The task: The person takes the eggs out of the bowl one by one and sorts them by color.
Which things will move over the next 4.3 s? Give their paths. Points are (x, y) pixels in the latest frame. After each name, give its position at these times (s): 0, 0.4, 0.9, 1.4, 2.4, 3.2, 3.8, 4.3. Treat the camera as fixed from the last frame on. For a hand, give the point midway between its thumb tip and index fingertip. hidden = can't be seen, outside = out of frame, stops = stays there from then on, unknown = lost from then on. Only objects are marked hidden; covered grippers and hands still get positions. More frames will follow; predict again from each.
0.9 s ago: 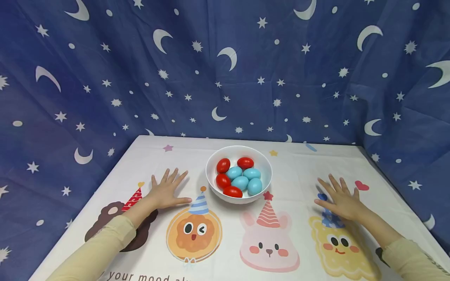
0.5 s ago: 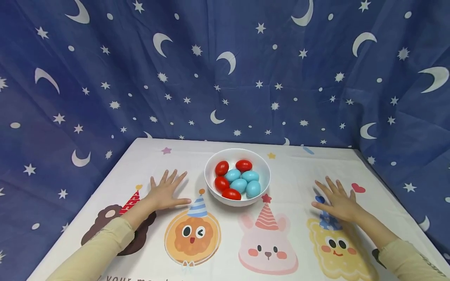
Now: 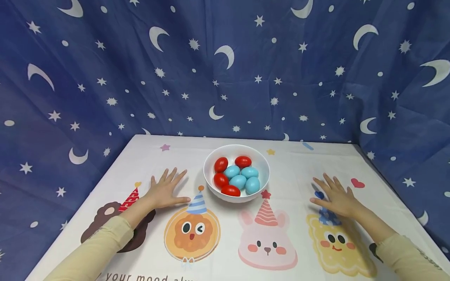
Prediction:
right hand: (310, 189) (312, 188) (312, 188) (312, 185) (305, 174) (281, 174) (265, 176) (258, 171)

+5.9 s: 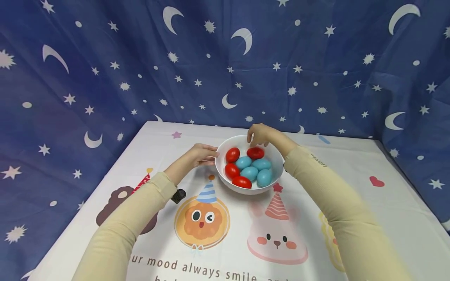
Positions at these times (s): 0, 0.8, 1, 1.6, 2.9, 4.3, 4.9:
red egg: (255, 153) (255, 153) (257, 155) (258, 155) (259, 148) (289, 150) (294, 155)
right hand: (248, 145) (250, 152) (252, 154) (254, 156) (254, 149) (286, 145) (292, 149)

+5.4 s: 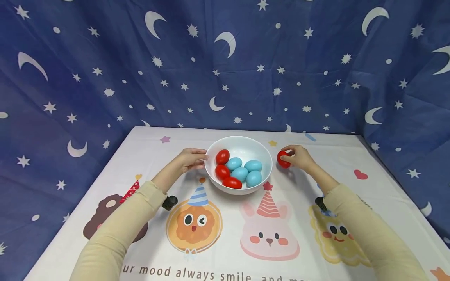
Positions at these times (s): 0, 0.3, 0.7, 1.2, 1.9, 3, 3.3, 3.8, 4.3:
right hand: (280, 154) (278, 158) (275, 159) (274, 158) (274, 157) (275, 147) (270, 144) (261, 147) (252, 152)

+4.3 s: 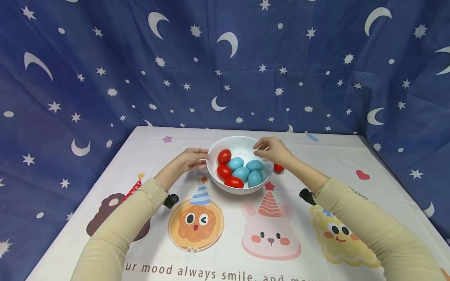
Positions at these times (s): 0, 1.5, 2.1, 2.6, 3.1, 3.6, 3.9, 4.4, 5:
red egg: (234, 183) (234, 183) (233, 183) (234, 182) (236, 180) (238, 176) (241, 174) (249, 169) (263, 164)
right hand: (253, 152) (228, 182) (229, 182) (230, 181) (231, 178) (234, 174) (236, 171) (245, 165) (260, 160)

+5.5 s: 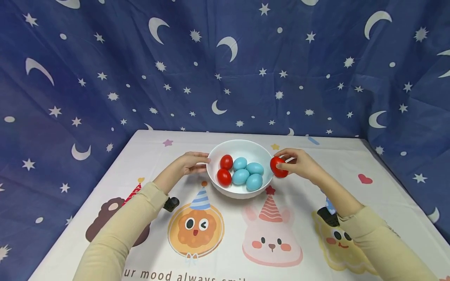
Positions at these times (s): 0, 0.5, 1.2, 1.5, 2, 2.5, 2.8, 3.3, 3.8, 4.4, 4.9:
red egg: (279, 167) (289, 167) (298, 168) (299, 168) (296, 168) stops
right hand: (275, 162) (285, 162) (293, 163) (294, 163) (293, 163) (291, 164) (291, 164) (291, 164) (291, 164) (293, 161) (289, 157)

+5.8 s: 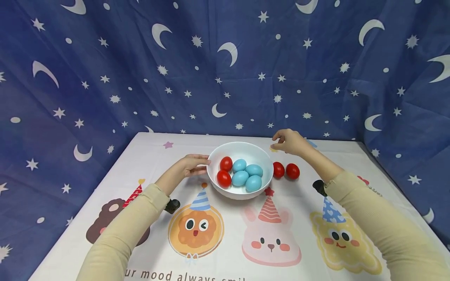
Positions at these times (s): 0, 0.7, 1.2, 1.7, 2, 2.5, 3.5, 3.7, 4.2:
right hand: (272, 145) (252, 140) (240, 141) (230, 144) (224, 149) (225, 155) (222, 164) (221, 163) (223, 160)

